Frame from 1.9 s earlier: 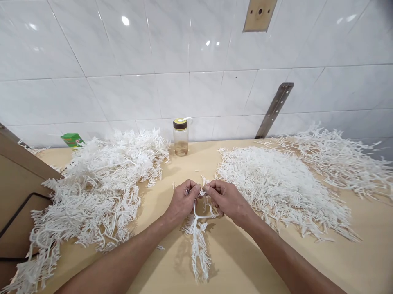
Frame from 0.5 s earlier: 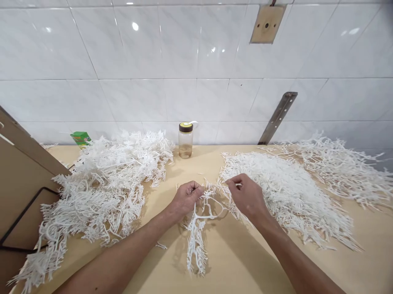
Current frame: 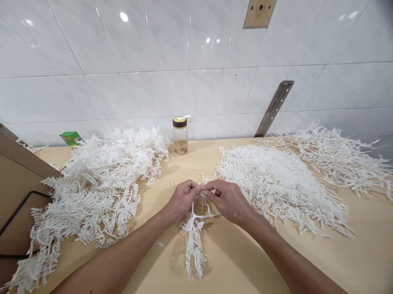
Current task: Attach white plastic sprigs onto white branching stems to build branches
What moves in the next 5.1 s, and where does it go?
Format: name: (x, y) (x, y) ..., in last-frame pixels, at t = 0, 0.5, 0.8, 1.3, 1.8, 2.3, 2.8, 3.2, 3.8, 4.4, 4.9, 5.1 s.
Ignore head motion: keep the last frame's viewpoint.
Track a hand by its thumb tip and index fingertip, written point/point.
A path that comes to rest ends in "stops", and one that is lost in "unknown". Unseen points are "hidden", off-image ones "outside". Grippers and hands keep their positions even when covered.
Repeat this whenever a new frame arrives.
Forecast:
white plastic branching stem with sprigs: (196, 225) (197, 227) (196, 226) (196, 221) (195, 224) (198, 220) (199, 226) (198, 210) (193, 208) (192, 215) (198, 225) (198, 228)
left hand: (206, 186)/(198, 194) (205, 187)/(199, 195) (204, 188)/(198, 196) (201, 185)/(195, 195) (203, 185)/(195, 196) (199, 181)/(202, 187) (200, 180)/(206, 178) (205, 187)/(207, 185) (197, 178)/(193, 183) (199, 184)/(193, 186) (208, 194)/(200, 199) (209, 197)/(202, 202)
right hand: (207, 191)/(203, 193) (208, 191)/(206, 194) (208, 190)/(207, 194) (228, 174)/(225, 172) (208, 189)/(203, 191) (233, 171)/(232, 169) (201, 191)/(203, 189) (210, 179)/(215, 182) (203, 188)/(209, 188) (201, 201)/(201, 198) (216, 182)/(211, 185) (207, 192)/(207, 190)

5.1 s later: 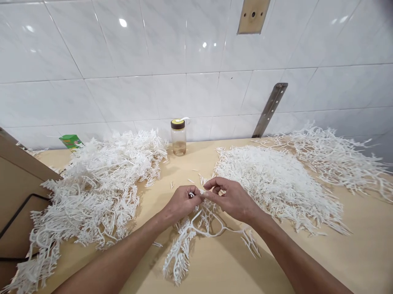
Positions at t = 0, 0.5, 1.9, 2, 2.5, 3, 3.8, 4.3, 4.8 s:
right hand: (205, 192)/(205, 190) (206, 192)/(208, 199) (215, 183)/(214, 187) (218, 182)/(216, 185) (209, 186)/(206, 189) (205, 192)/(205, 198) (205, 191)/(206, 197) (207, 194)/(208, 199) (211, 196)/(210, 198)

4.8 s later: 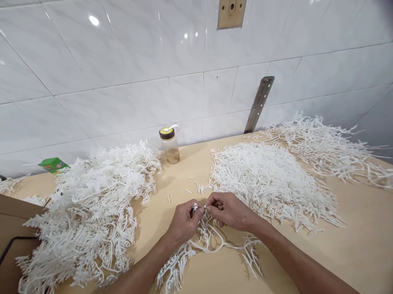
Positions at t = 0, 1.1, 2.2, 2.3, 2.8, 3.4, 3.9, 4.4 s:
left hand: (205, 207)/(200, 216) (202, 203)/(200, 211) (205, 209)/(200, 204) (204, 209)/(199, 203) (204, 206)/(197, 205) (204, 204)/(198, 209) stops
right hand: (210, 209)/(209, 212) (206, 201)/(204, 205) (215, 189)/(215, 192) (208, 199)/(207, 198) (203, 208)/(203, 207) (202, 207)/(202, 211) (202, 207)/(205, 211) (203, 207)/(202, 208)

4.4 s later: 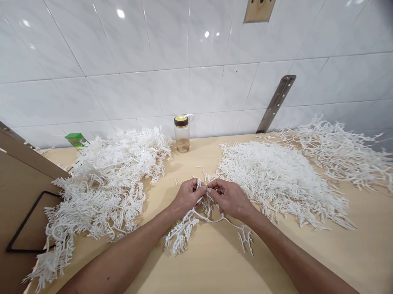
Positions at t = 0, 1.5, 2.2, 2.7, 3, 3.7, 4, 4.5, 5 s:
left hand: (210, 186)/(203, 191) (206, 186)/(202, 193) (209, 183)/(202, 190) (208, 185)/(203, 193) (207, 186)/(203, 194) (208, 183)/(203, 190) (207, 183)/(202, 190) (204, 181)/(201, 189) (210, 190)/(207, 183)
right hand: (209, 189)/(208, 191) (215, 188)/(214, 191) (211, 187)/(207, 188) (211, 191)/(211, 197) (214, 186)/(214, 191) (210, 191)/(206, 193) (211, 192)/(210, 196) (205, 208)/(208, 214) (228, 173)/(228, 169)

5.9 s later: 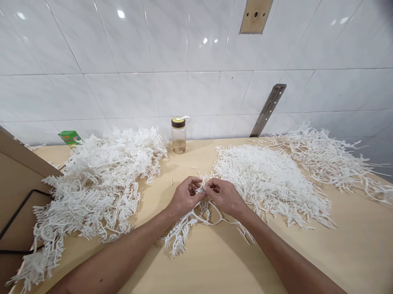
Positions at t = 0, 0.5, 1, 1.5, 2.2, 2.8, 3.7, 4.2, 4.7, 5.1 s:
white plastic branching stem with sprigs: (196, 215) (197, 213) (193, 213) (191, 210) (190, 206) (188, 207) (189, 209) (189, 215) stops
left hand: (207, 195)/(202, 184) (201, 187)/(196, 189) (204, 185)/(201, 199) (203, 183)/(200, 188) (199, 179)/(193, 186) (203, 183)/(198, 187) (202, 183)/(196, 189) (207, 194)/(202, 201) (208, 196)/(202, 200) (206, 192)/(202, 195)
right hand: (206, 188)/(205, 192) (206, 186)/(204, 188) (205, 186)/(202, 183) (201, 188)/(205, 189) (203, 188)/(202, 186) (203, 186)/(202, 194) (204, 193)/(205, 191) (206, 188)/(204, 189) (208, 192)/(208, 195) (208, 189)/(209, 193)

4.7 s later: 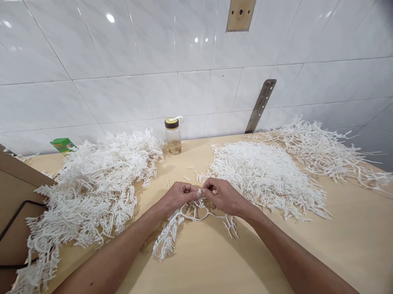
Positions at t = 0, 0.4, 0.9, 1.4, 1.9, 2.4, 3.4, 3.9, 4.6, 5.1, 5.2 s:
left hand: (204, 195)/(199, 200) (202, 192)/(198, 195) (202, 191)/(197, 197) (203, 192)/(198, 199) (203, 191)/(198, 198) stops
right hand: (204, 192)/(205, 195) (204, 189)/(205, 193) (203, 189)/(203, 190) (205, 189)/(203, 192) (204, 188)/(202, 192) (203, 187)/(202, 193) (206, 185)/(203, 187) (231, 171)/(225, 166) (203, 187)/(201, 190) stops

